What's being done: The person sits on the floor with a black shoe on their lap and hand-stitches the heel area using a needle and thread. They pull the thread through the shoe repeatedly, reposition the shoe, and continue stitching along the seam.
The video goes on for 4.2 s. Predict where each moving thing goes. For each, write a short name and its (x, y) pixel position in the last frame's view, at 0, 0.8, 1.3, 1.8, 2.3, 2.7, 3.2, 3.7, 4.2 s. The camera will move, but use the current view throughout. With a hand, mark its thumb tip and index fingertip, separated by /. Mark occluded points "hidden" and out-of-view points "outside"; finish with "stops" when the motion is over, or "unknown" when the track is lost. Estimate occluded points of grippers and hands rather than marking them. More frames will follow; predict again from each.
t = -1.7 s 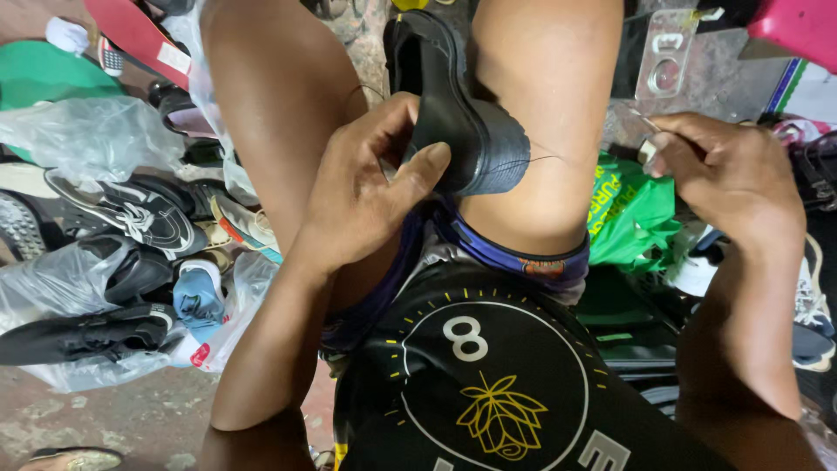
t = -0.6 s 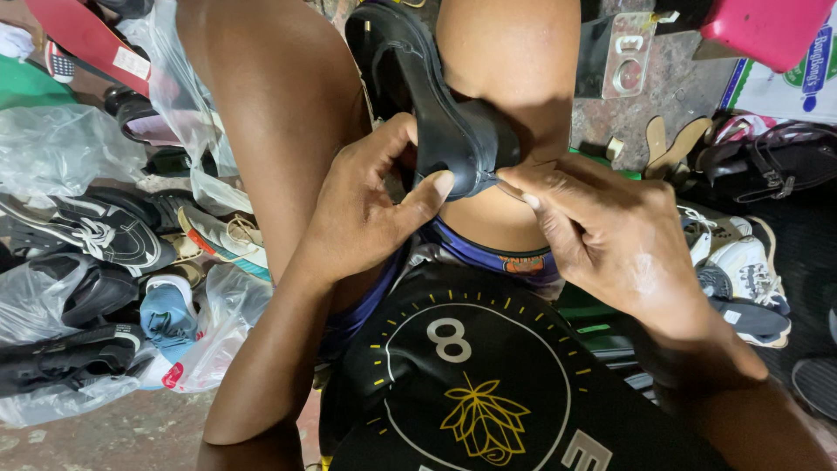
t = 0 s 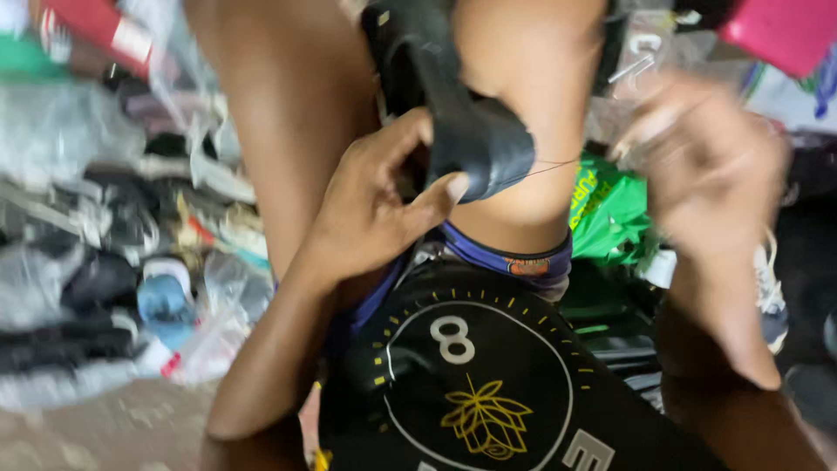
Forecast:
black leather heeled shoe: (451, 105) (449, 107) (447, 108) (438, 100) (440, 99) (467, 111) (451, 105) (433, 119) (425, 124)
stitching awl needle: (630, 124) (534, 196) (514, 187) (502, 179) (530, 174) (577, 182) (572, 179) (512, 194) (500, 196)
thin black thread: (556, 164) hidden hidden hidden hidden (314, 216) (289, 220) hidden hidden
left hand: (462, 185)/(454, 161) (466, 197)/(462, 157) (492, 208)/(456, 125) (481, 195)/(444, 114) (452, 209)/(420, 162) (257, 229)/(249, 209) (433, 192)/(427, 199) (426, 182)/(430, 167) (431, 196)/(438, 178)
right hand: (659, 126)/(643, 105) (550, 204)/(526, 176) (560, 210)/(522, 181) (528, 179)/(520, 173) (523, 177)/(520, 175) (551, 187)/(550, 179) (543, 187)/(542, 177) (519, 201)/(514, 184) (508, 204)/(510, 187)

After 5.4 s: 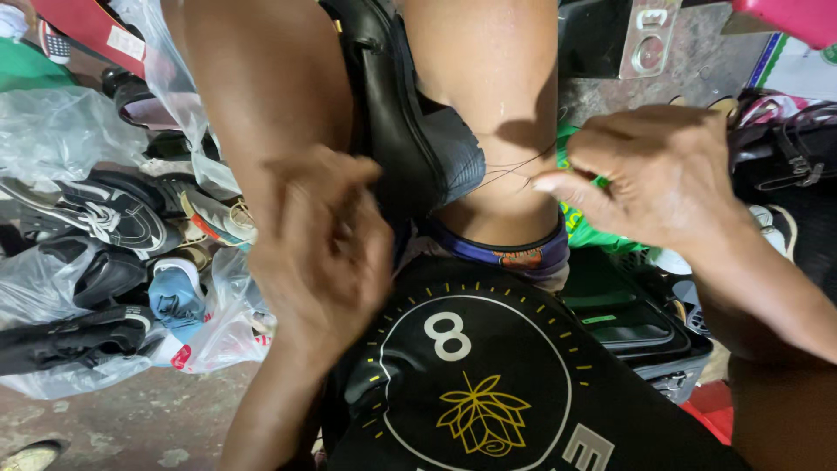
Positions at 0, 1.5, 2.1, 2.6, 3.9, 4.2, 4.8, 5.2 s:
black leather heeled shoe: (403, 111) (395, 95) (389, 95) (424, 114) (431, 108) (428, 108) (431, 116) (434, 118)
stitching awl needle: (562, 179) hidden (495, 214) (528, 191) (524, 187) (531, 186) (564, 195) (582, 214)
thin black thread: (510, 166) (516, 138) (545, 128) hidden hidden hidden (521, 184) hidden
left hand: (370, 192)/(372, 171) (483, 253)/(414, 105) (439, 226)/(408, 141) (419, 202)/(441, 183) (435, 197)/(425, 150) (447, 203)/(455, 178) (434, 195)/(405, 202) (436, 209)/(443, 181)
right hand: (540, 179)/(578, 167) (663, 73)/(666, 49) (518, 204)/(501, 172) (466, 221)/(487, 141) (466, 205)/(493, 135) (474, 221)/(499, 129) (523, 209)/(547, 182) (596, 183)/(581, 199)

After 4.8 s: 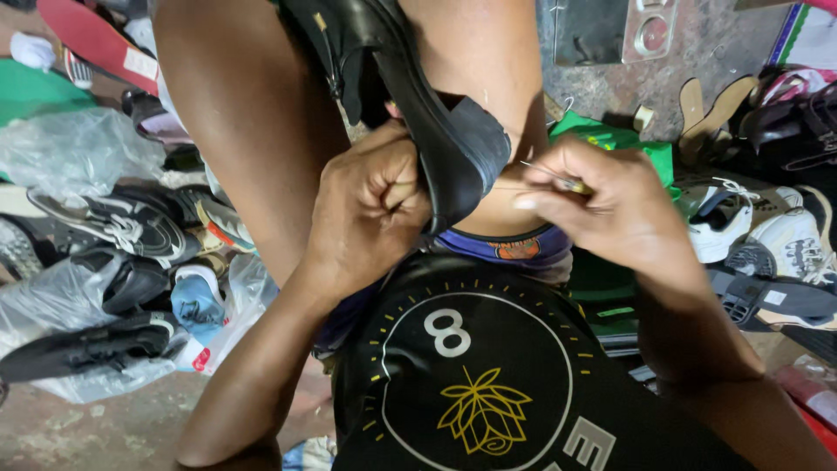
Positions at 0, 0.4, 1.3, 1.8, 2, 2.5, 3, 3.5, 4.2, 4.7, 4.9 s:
black leather heeled shoe: (416, 107) (419, 109) (407, 94) (415, 120) (418, 119) (422, 121) (420, 124) (422, 125) (424, 125) (454, 123) (459, 120)
stitching awl needle: (560, 181) (567, 194) (493, 126) (520, 183) (528, 201) (506, 203) (491, 199) (476, 194) (466, 205) (545, 172) (552, 167)
thin black thread: (515, 173) hidden hidden (525, 137) hidden hidden hidden hidden hidden hidden (289, 222)
left hand: (423, 186)/(392, 193) (425, 199)/(430, 170) (421, 191)/(422, 180) (422, 199)/(433, 159) (426, 197)/(437, 161) (421, 192)/(424, 148) (406, 194)/(431, 144) (401, 192)/(431, 151) (407, 190)/(432, 159) (245, 231)/(256, 228) (232, 232)/(222, 223)
right hand: (519, 198)/(542, 169) (578, 161)/(567, 179) (445, 115)/(478, 155) (579, 118)/(554, 127) (537, 203)/(519, 183) (535, 211)/(501, 189) (541, 209)/(508, 199) (507, 193)/(494, 192) (488, 194)/(496, 195) (512, 183)/(510, 174) (524, 180)/(522, 172)

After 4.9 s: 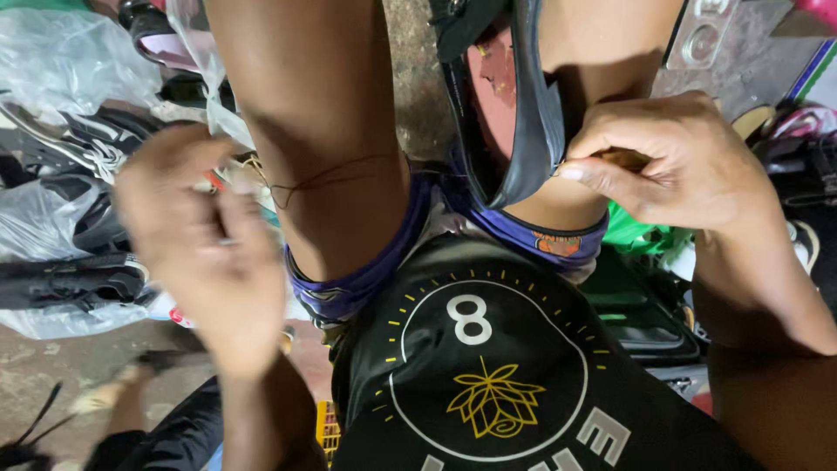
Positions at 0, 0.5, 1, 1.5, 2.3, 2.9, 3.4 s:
black leather heeled shoe: (513, 94) (499, 93) (475, 98) (467, 115) (476, 111) (464, 108) (450, 105)
stitching awl needle: (608, 160) (594, 163) (536, 176) (524, 181) (526, 175) (621, 152) (587, 181)
thin black thread: (327, 174) (294, 184) hidden hidden hidden (556, 147) (533, 161)
left hand: (262, 174)/(253, 161) (440, 167)/(440, 171) (455, 168)/(462, 155) (450, 177)/(468, 161) (466, 181)/(475, 165) (425, 160)/(421, 127) (515, 206)/(519, 182)
right hand: (575, 169)/(574, 161) (570, 176)/(568, 167) (556, 195)/(547, 168) (539, 193)/(548, 181) (529, 187)/(595, 177) (569, 159)/(634, 152) (556, 187)/(613, 176)

